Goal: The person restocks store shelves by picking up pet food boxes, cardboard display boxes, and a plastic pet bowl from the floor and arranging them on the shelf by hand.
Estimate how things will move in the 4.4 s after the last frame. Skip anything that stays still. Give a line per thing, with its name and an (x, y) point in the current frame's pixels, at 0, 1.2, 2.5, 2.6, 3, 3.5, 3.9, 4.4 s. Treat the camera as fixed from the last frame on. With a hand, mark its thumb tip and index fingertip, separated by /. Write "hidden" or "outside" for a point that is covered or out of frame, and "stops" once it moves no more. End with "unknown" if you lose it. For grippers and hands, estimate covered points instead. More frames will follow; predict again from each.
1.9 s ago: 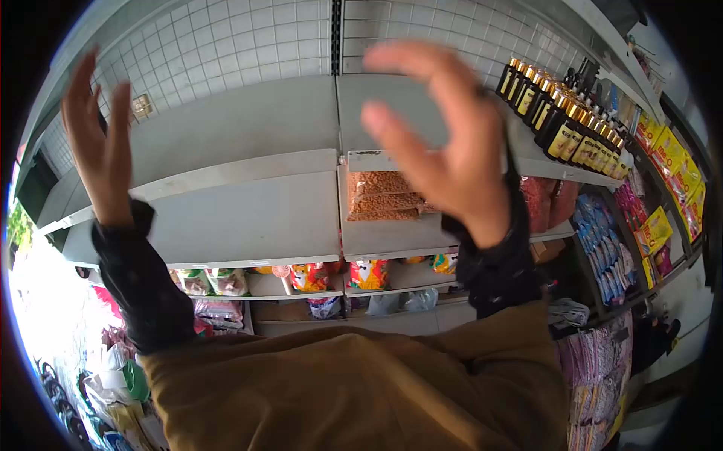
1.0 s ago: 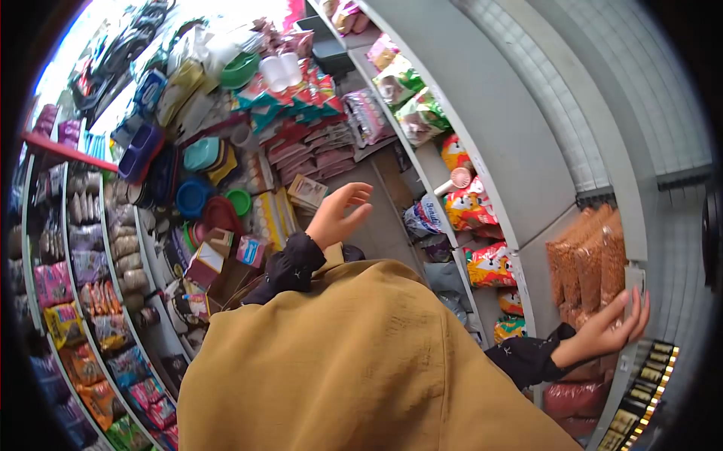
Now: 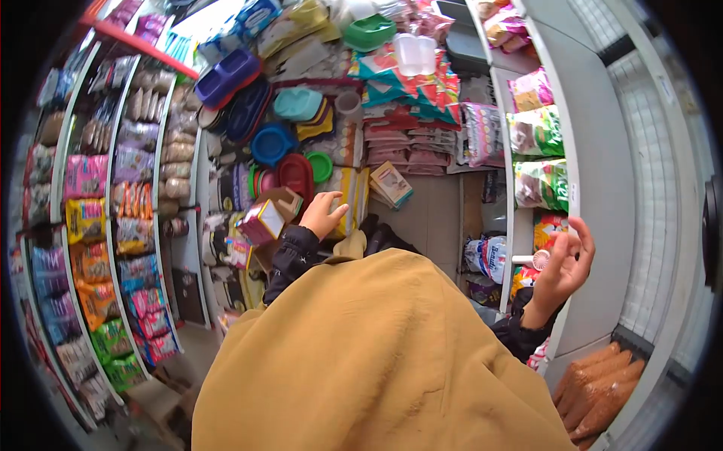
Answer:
yellow Hambil pet food box: (391, 183) (391, 183) (390, 180) (390, 181) (389, 185) (387, 187) (391, 181) (403, 153)
left hand: (346, 207)/(340, 194) (336, 234)/(331, 229) (381, 193)/(374, 198) (381, 192)/(374, 197) (383, 185)/(382, 193) (390, 189)/(391, 192) (386, 185)/(382, 187) (388, 151)/(375, 131)
right hand: (564, 236)/(577, 218) (366, 208)/(366, 186) (402, 186)/(410, 178) (399, 185)/(408, 177) (393, 185)/(404, 178) (396, 187)/(399, 176) (402, 188)/(407, 172) (414, 171)/(421, 152)

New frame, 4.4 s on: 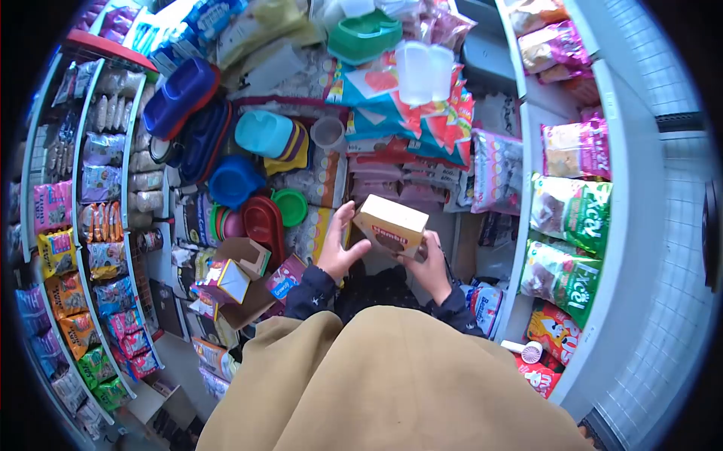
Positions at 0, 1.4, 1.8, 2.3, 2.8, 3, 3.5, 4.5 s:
left hand: (369, 241)/(354, 206) outside unknown
right hand: (402, 257)/(415, 234) outside outside unknown

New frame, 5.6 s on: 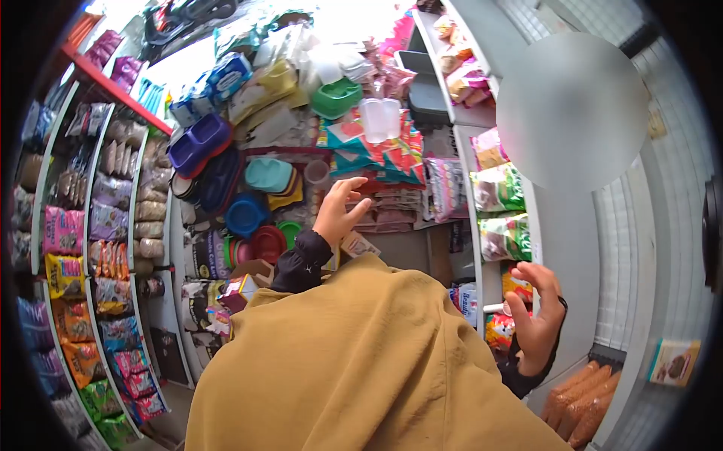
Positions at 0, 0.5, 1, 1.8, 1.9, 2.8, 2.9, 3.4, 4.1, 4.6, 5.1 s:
purple display box with cat pictures: (238, 293) (238, 293) (238, 293) (238, 293) (238, 293) (249, 309) (253, 313) (253, 313) (308, 212) (531, 259) (631, 357)
brown Life Cat cardboard display box: (255, 272) (255, 272) (255, 272) (255, 272) (255, 272) (242, 283) (250, 281) (240, 263) (401, 208) (626, 401) hidden
left hand: (368, 204)/(366, 181) (308, 212)/(303, 208) (316, 241)/(310, 240) (269, 323)/(266, 328) (274, 329)/(274, 334) (247, 316)/(248, 320) (252, 321)/(253, 323) (266, 314)/(247, 329) (291, 236)/(312, 225) (486, 301)/(519, 263) (588, 403)/(615, 356)
right hand: (510, 294)/(524, 268) (400, 204)/(396, 183) (373, 192)/(364, 179) (287, 292)/(275, 279) (277, 298)/(265, 283) (256, 295)/(250, 283) (263, 282)/(257, 271) (258, 284)/(257, 278) (424, 318)/(433, 310) outside outside

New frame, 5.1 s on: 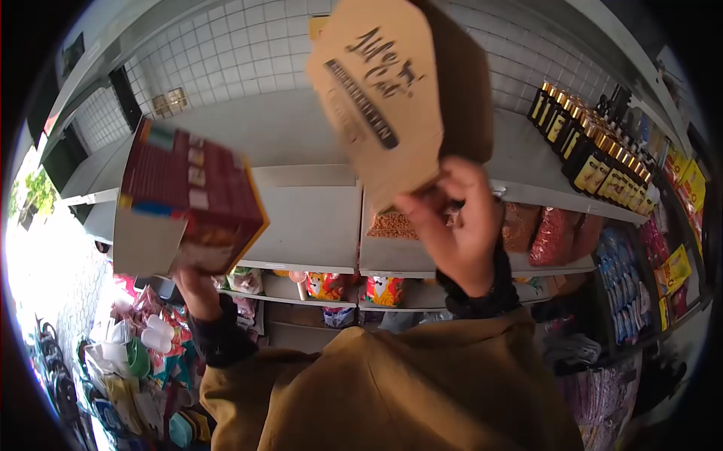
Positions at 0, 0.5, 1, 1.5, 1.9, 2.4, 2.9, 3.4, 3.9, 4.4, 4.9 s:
purple display box with cat pictures: (190, 203) (220, 98) (250, 118) (265, 116) (267, 114) (273, 120) (273, 120) (273, 120) (273, 120) (273, 120) hidden
brown Life Cat cardboard display box: (398, 96) (352, 74) (305, 97) (332, 101) (336, 100) (347, 111) (347, 111) (347, 111) (347, 111) hidden hidden
left hand: (177, 275)/(182, 231) (202, 124)/(191, 95) (224, 133)/(227, 99) (238, 134)/(244, 99) (244, 141)/(243, 98) (166, 185)/(156, 150) (180, 347)/(190, 334) (178, 419)/(179, 406) (173, 425)/(174, 417) outside outside
right hand: (405, 203)/(431, 164) (327, 137)/(341, 103) (310, 151)/(324, 99) (351, 146)/(370, 94) (351, 157)/(360, 105) (435, 327)/(430, 325) (450, 345)/(444, 347) (442, 362)/(434, 363) (363, 364)/(354, 362) (309, 367)/(298, 366) (254, 357)/(243, 355)

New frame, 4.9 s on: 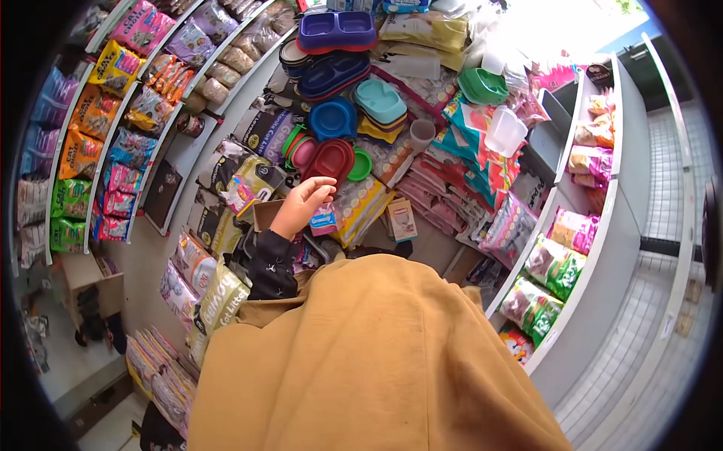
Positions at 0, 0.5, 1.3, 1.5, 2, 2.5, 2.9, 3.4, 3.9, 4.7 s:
teal double pet bowl: (380, 100) (380, 100) (380, 100) (380, 100) (378, 101) (380, 103) (376, 109) (319, 151) (318, 151) (440, 154)
nested purple and yellow pet bowls: (381, 122) (381, 122) (381, 122) (381, 122) (377, 118) (372, 116) (357, 117) (332, 137) stops
left hand: (323, 188)/(332, 182) (341, 200)/(346, 196) (376, 245)/(380, 244) (370, 212)/(379, 209) (365, 134)/(366, 134) (375, 119)/(369, 123) (368, 135)/(360, 127) (322, 170)/(319, 169) (321, 171)/(319, 169) (415, 174)/(416, 162)
right hand: (444, 272)/(451, 255) (461, 194)/(463, 182) (431, 224)/(435, 225) (412, 169)/(412, 169) (392, 105)/(405, 99) (396, 114)/(405, 110) (391, 128)/(398, 122) (337, 157)/(343, 139) (338, 152)/(342, 138) (445, 187)/(454, 177)

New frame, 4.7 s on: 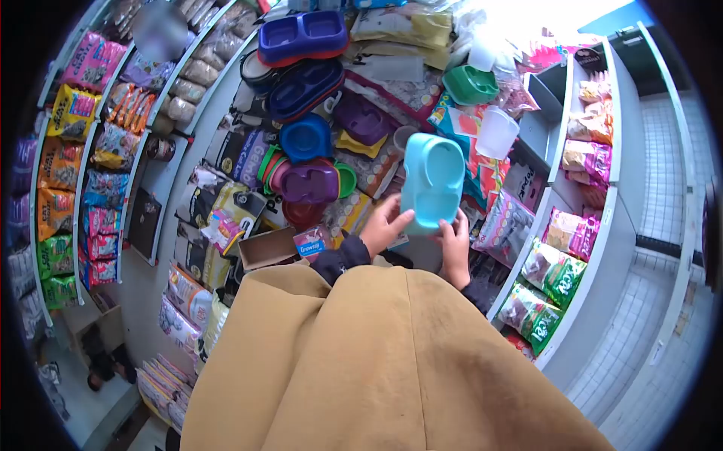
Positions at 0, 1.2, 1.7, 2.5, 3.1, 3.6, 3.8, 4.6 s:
teal double pet bowl: (433, 183) outside outside outside stops
left hand: (408, 214)/(407, 196) (376, 383)/(377, 386) (407, 426)/(406, 431) outside outside outside outside outside
right hand: (440, 221)/(448, 206) outside outside outside outside outside outside outside

